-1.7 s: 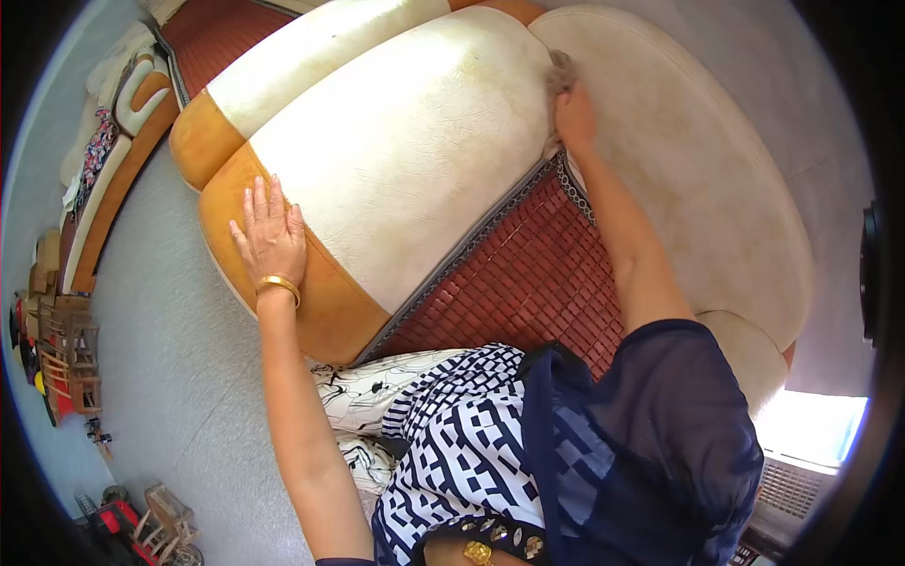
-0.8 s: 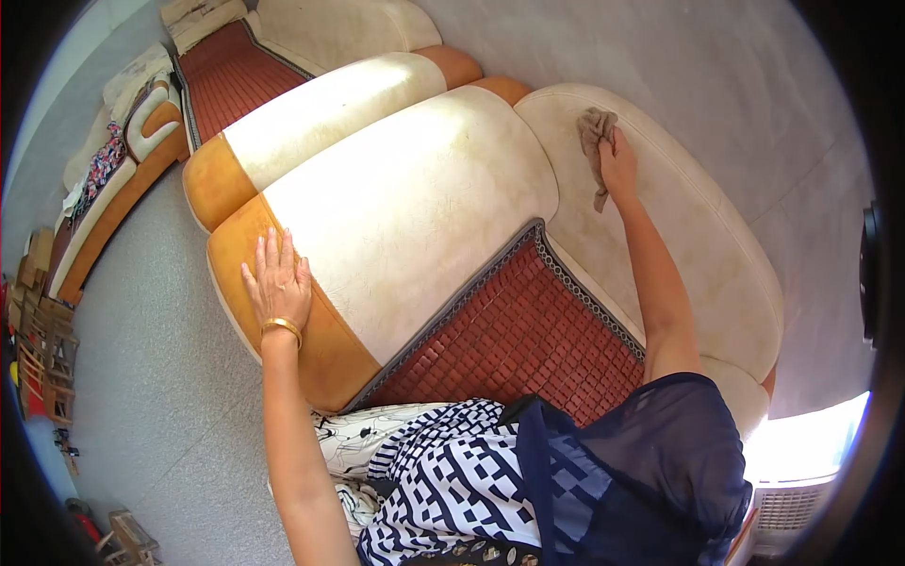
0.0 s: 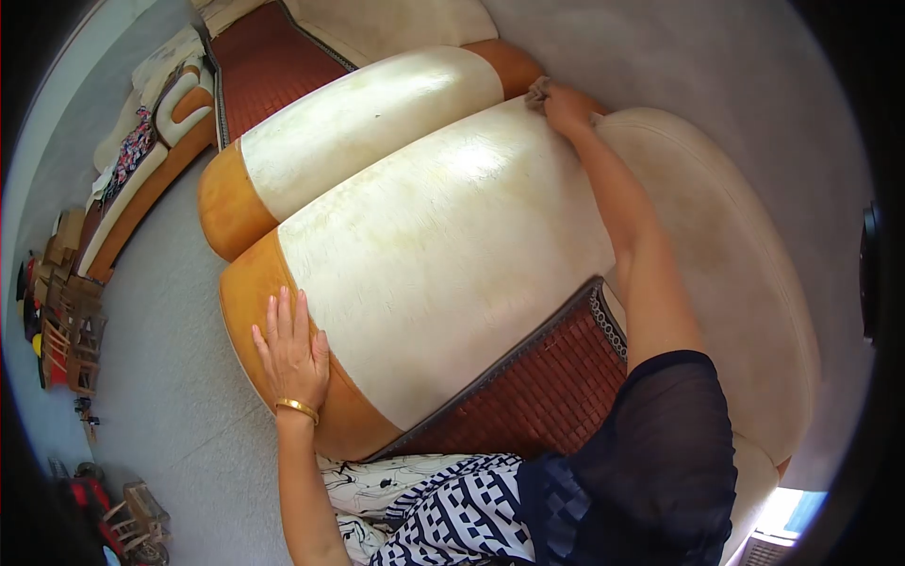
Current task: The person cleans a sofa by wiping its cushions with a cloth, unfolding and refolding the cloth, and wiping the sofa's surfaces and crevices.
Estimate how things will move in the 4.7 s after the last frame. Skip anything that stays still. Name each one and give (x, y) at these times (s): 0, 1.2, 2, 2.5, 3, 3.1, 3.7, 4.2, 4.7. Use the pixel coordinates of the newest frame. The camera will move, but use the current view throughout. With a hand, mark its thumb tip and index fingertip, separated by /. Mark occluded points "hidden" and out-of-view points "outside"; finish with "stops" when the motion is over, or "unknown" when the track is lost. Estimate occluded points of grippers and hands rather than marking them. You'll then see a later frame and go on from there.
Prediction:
gray-brown cleaning cloth: (540, 95) (469, 114) (221, 287) (312, 386) (237, 275) (239, 270) (280, 411) (357, 253) (434, 180)
left hand: (316, 332)/(298, 293) (319, 335)/(296, 292) (316, 352)/(298, 319) (289, 423)/(264, 411) (286, 427)/(263, 414) (286, 427)/(262, 414) (309, 440)/(284, 422) (307, 442)/(284, 422) (290, 412)/(253, 401)
right hand: (547, 96)/(546, 91) (433, 106)/(443, 110) (209, 307)/(210, 301) (344, 424)/(306, 420) (206, 283)/(212, 263) (206, 279)/(216, 261) (295, 458)/(273, 448) (346, 254)/(337, 240) (401, 158)/(398, 148)

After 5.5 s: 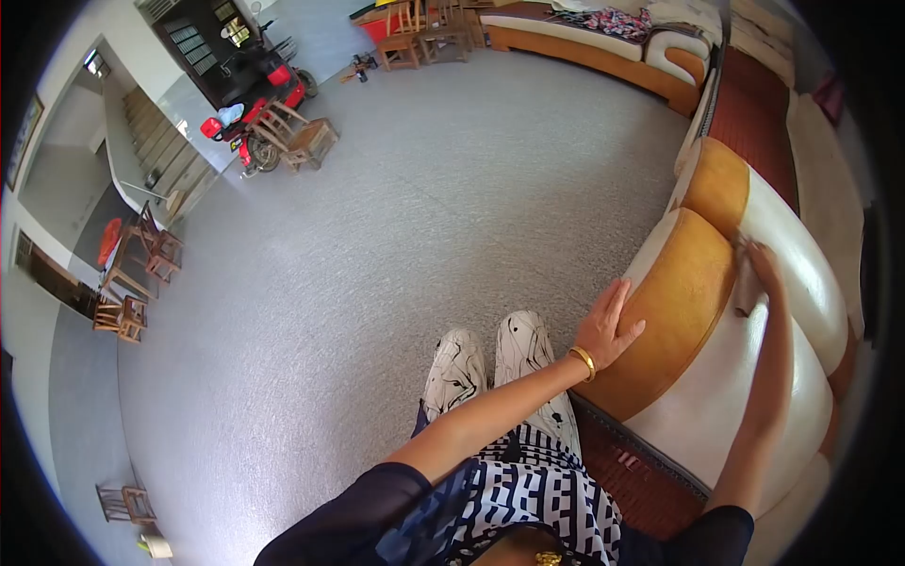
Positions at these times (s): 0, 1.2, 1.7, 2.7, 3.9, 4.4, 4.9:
gray-brown cleaning cloth: (747, 276) (764, 469) (746, 461) (682, 530) (700, 428) (736, 520) (703, 428)
red-brown bamboo seat mat: (629, 481) (629, 481) (629, 481) (626, 536) (621, 541) (625, 550) (640, 545)
right hand: (750, 243)/(750, 247) (777, 467)/(783, 475) (760, 459)/(773, 463) (690, 530)/(693, 531) (675, 447)/(681, 430) (747, 513)/(758, 518) (680, 421)/(691, 399)

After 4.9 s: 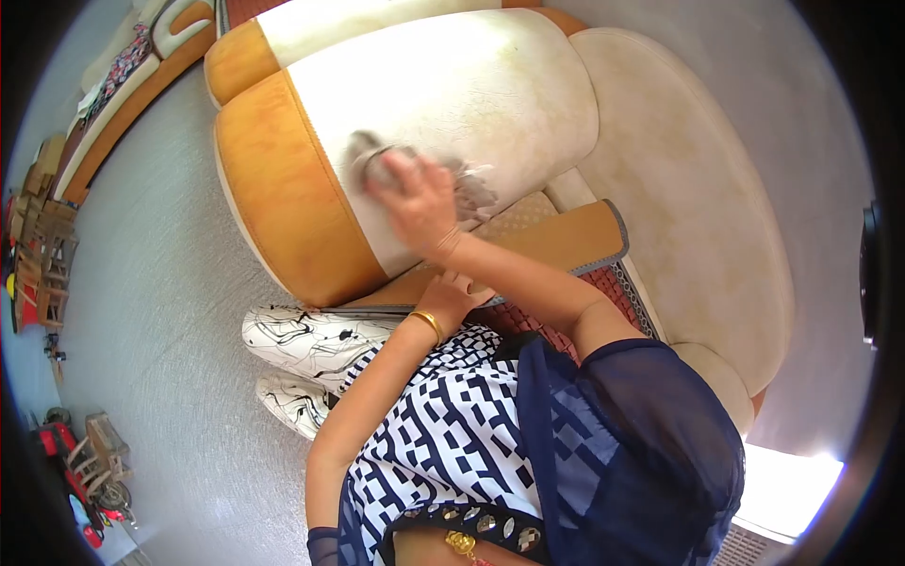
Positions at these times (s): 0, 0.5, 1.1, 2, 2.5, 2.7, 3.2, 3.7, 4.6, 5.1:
gray-brown cleaning cloth: (417, 173) (517, 104) (330, 225) (301, 90) (320, 244) (265, 175) (257, 189) (310, 269) (356, 259) (477, 188)
red-brown bamboo seat mat: (544, 269) (527, 291) (515, 290) (490, 296) (484, 291) (481, 280) (467, 279) (482, 273) (513, 292) (506, 281)
left hand: (461, 301)/(490, 289) (459, 299)/(495, 283) (466, 295)/(478, 270) (442, 287)/(455, 256) (431, 269)/(430, 242) (423, 281)/(427, 255) (413, 300)/(410, 270) (418, 299)/(414, 270) (421, 312)/(416, 290) (411, 316)/(413, 282)
right hand: (395, 199)/(372, 180) (517, 101)/(509, 76) (333, 239)/(305, 231) (272, 87)/(267, 76) (332, 259)/(305, 267) (245, 190)/(225, 190) (278, 252)/(273, 237) (317, 306)/(306, 301) (352, 298)/(327, 304) (499, 211)/(474, 218)

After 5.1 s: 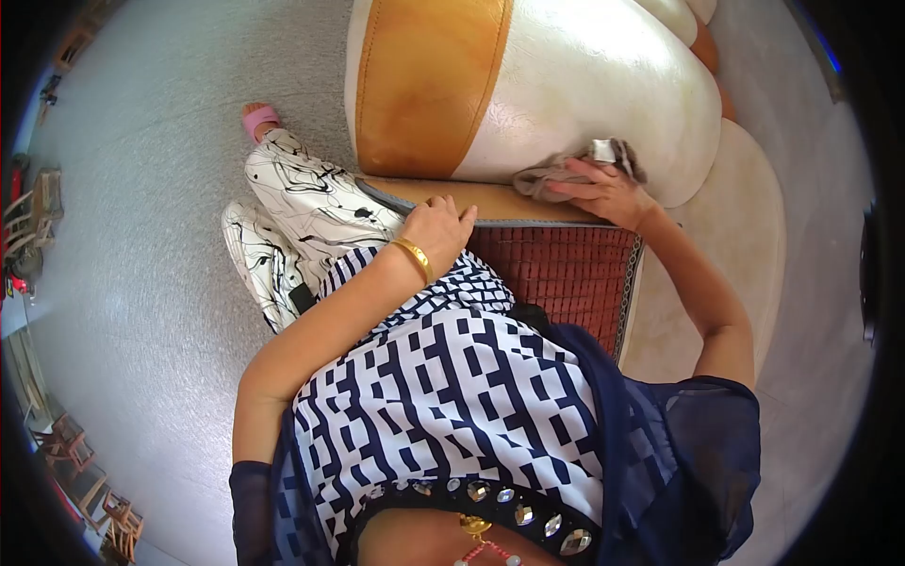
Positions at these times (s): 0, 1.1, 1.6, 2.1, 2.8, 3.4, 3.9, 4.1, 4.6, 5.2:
gray-brown cleaning cloth: (580, 171) (664, 101) (556, 78) outside (456, 30) outside (647, 36) (635, 53) (504, 36) outside
red-brown bamboo seat mat: (552, 269) (530, 235) stops
left hand: (444, 238)/(465, 207) (533, 253)/(562, 237) unknown
right hand: (581, 204)/(557, 193) (675, 85)/(674, 63) (542, 87)/(537, 59) outside (381, 82)/(363, 67) outside (652, 13)/(656, 12) (633, 25)/(636, 24) (471, 29)/outside outside

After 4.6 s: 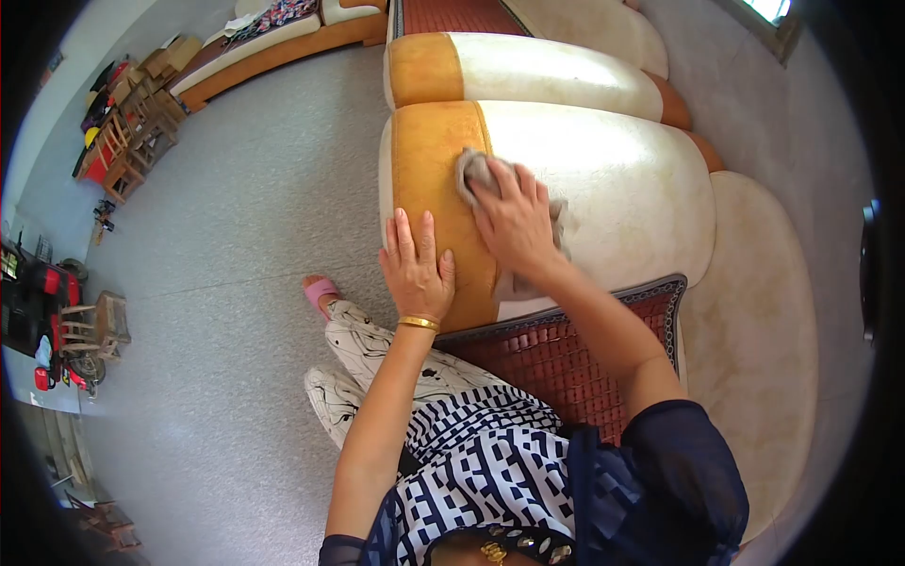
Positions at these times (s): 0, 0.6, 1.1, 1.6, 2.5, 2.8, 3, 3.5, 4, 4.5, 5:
gray-brown cleaning cloth: (506, 209) (507, 130) (565, 179) (667, 180) (684, 275) (706, 234) (684, 230) (680, 228) (594, 226) (532, 238) (660, 213)
right hand: (481, 211)/(475, 184) (480, 94)/(484, 90) (549, 151)/(549, 141) (670, 149)/(676, 145) (710, 257)/(712, 255) (733, 208)/(722, 204) (696, 205)/(718, 206) (680, 214)/(696, 208) (561, 247)/(590, 214) (519, 271)/(522, 245) (659, 198)/(671, 185)

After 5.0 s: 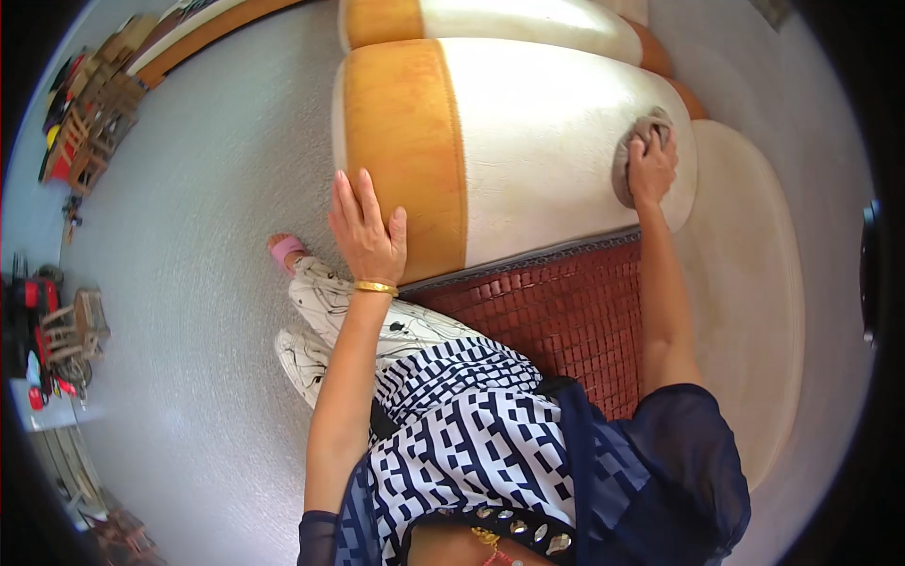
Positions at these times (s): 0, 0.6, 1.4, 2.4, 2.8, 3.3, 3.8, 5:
gray-brown cleaning cloth: (639, 156) (512, 144) (434, 51) (429, 87) (416, 182) (364, 150) (356, 72) (355, 146)
left hand: (399, 207)/(361, 171) (352, 235)/(336, 216) (356, 239)/(336, 219) (357, 238)/(337, 218) (355, 238)/(336, 218) (355, 239)/(336, 219) (358, 239)/(341, 220) (321, 254)/(342, 231)
right hand: (638, 140)/(651, 128) (501, 179)/(498, 151) (404, 32)/(414, 31) (409, 110)/(409, 85) (407, 225)/(392, 202) (337, 173)/(330, 152) (319, 71)/(331, 67) (348, 207)/(345, 197)

